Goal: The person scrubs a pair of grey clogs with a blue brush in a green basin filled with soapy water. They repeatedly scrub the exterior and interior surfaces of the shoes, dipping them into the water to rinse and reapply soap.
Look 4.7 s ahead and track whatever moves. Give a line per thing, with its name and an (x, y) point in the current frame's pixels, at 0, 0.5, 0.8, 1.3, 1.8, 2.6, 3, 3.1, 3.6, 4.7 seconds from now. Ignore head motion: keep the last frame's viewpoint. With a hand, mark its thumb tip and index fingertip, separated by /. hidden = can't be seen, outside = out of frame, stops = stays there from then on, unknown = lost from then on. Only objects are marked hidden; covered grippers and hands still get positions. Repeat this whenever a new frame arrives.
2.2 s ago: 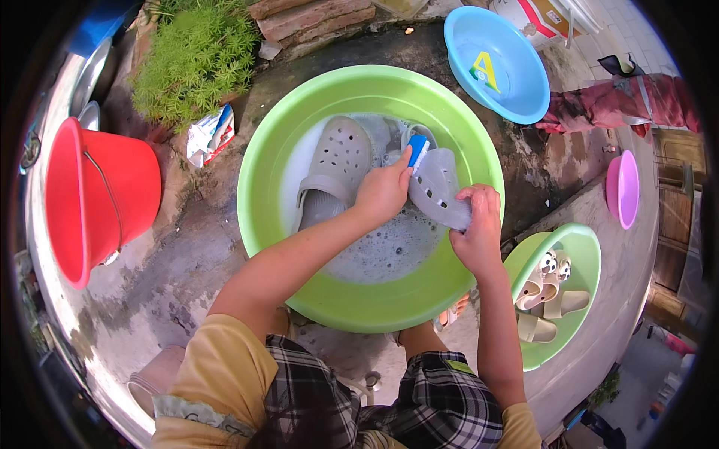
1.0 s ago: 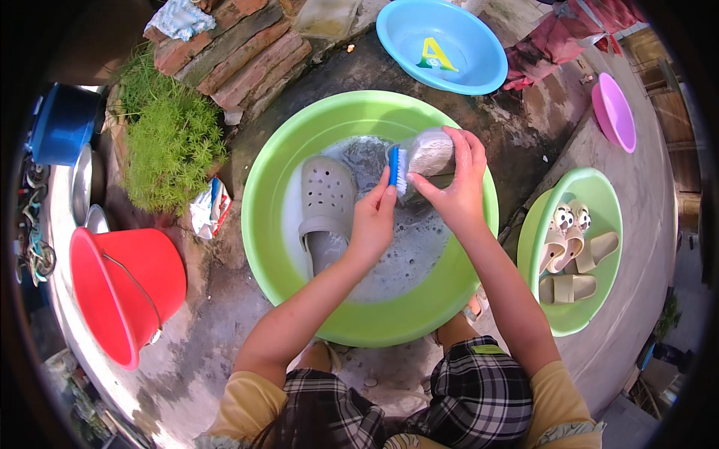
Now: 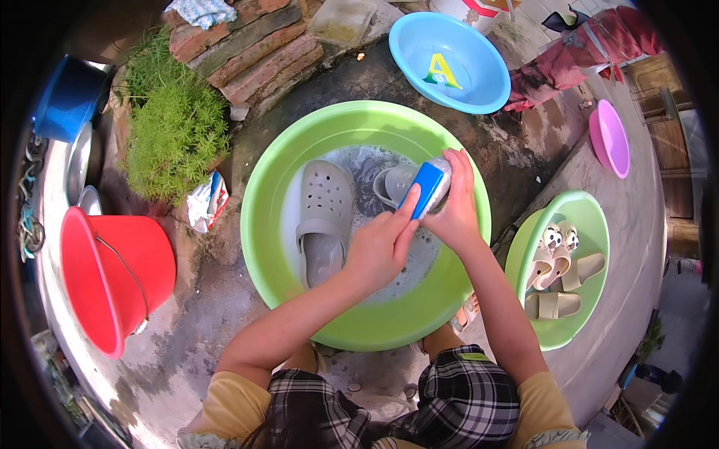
blue scrub brush: (425, 189) (431, 150) (428, 160) (463, 213) (418, 193) (465, 208) (412, 176) (455, 190) (415, 163) (473, 200)
grey clog: (411, 185) (423, 203) (429, 202) (429, 209) (444, 222) (446, 213) (430, 208) (443, 205) (421, 210) (432, 209)
left hand: (410, 224)/(414, 186) (421, 195)/(419, 157) (416, 195)/(415, 159) (438, 231)/(441, 197) (420, 212)/(421, 188) (435, 222)/(444, 193) (412, 203)/(417, 175) (431, 213)/(442, 183) (416, 185)/(420, 163) (447, 220)/(458, 190)
right hand: (412, 206)/(445, 153) (418, 226)/(437, 165) (420, 227)/(436, 164) (446, 236)/(460, 180) (460, 248)/(476, 198) (456, 230)/(475, 210) (435, 207)/(465, 195) (432, 213)/(467, 198) (424, 214)/(454, 194) (451, 221)/(477, 205)

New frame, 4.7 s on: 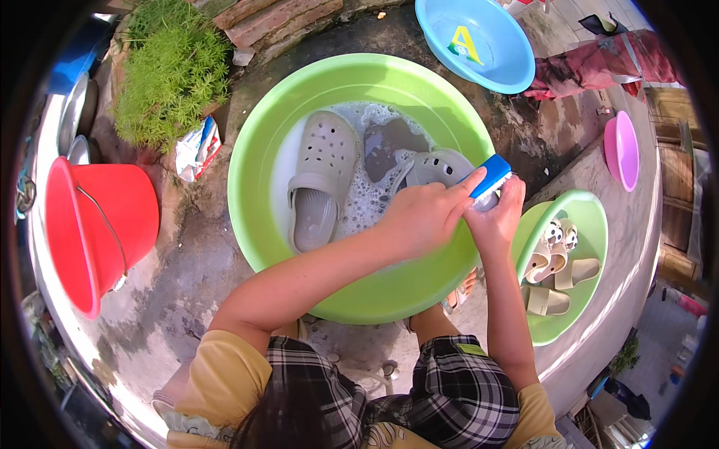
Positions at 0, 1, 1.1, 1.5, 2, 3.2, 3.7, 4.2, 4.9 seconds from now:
blue scrub brush: (489, 177) (466, 162) (441, 147) (495, 185) (419, 156) (491, 178) (439, 155) (465, 167) (436, 151)
left hand: (458, 193)/(474, 163) (445, 183)/(455, 152) (441, 176)/(449, 146) (459, 199)/(471, 169) (419, 175)/(421, 150) (461, 194)/(474, 162) (441, 190)/(437, 158) (444, 197)/(440, 160) (432, 178)/(429, 146)
right hand: (460, 196)/(491, 184) (454, 201)/(497, 178) (454, 202)/(496, 177) (454, 203)/(494, 181) (453, 207)/(487, 170) (468, 194)/(496, 172) (474, 182)/(499, 158) (492, 157)/(496, 141) (476, 177)/(491, 155)

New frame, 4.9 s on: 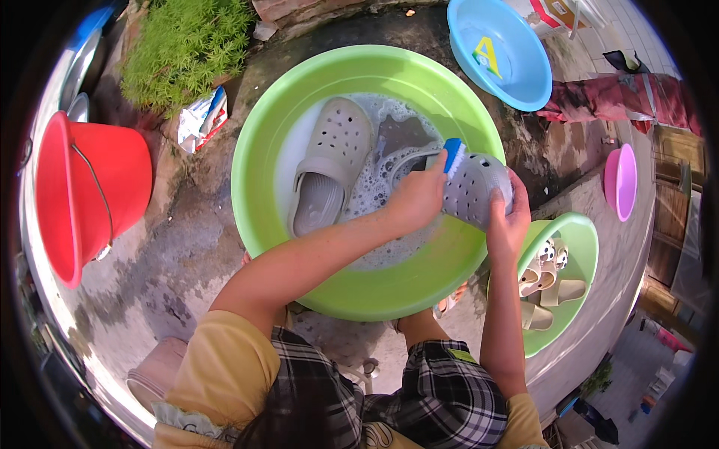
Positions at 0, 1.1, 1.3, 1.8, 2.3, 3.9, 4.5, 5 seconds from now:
blue scrub brush: (452, 157) (473, 184) (435, 159) (478, 174) (441, 160) (431, 158) (452, 184) (429, 178)
grey clog: (463, 186) (459, 191) (455, 191) (459, 191) (463, 188) (451, 202) (458, 211) (449, 212)
left hand: (445, 183)/(446, 151) (459, 214)/(463, 179) (435, 186)/(438, 157) (455, 194)/(461, 165) (432, 179)/(433, 153) (422, 176)/(425, 150) (433, 194)/(436, 174) (419, 197)/(413, 181)
right hand: (489, 188)/(504, 170) (486, 206)/(508, 185) (473, 208)/(501, 181) (475, 213)/(502, 181) (481, 199)/(505, 175) (471, 236)/(486, 196) (473, 248)/(482, 209) (468, 255)/(471, 219)

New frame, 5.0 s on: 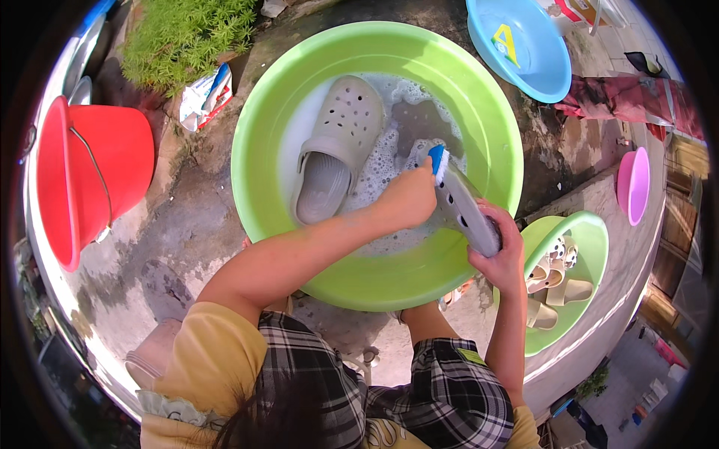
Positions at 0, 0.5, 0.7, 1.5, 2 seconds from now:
blue scrub brush: (438, 163) (419, 146) (460, 170) (442, 154) (455, 158)
left hand: (428, 182)/(421, 165) (420, 170)/(412, 149) (439, 186)/(433, 163) (436, 177)/(433, 152) (437, 182)/(435, 151)
right hand: (476, 246)/(482, 208) (472, 245)/(476, 208) (477, 246)/(481, 208) (484, 237)/(492, 196) (482, 232)/(492, 192)

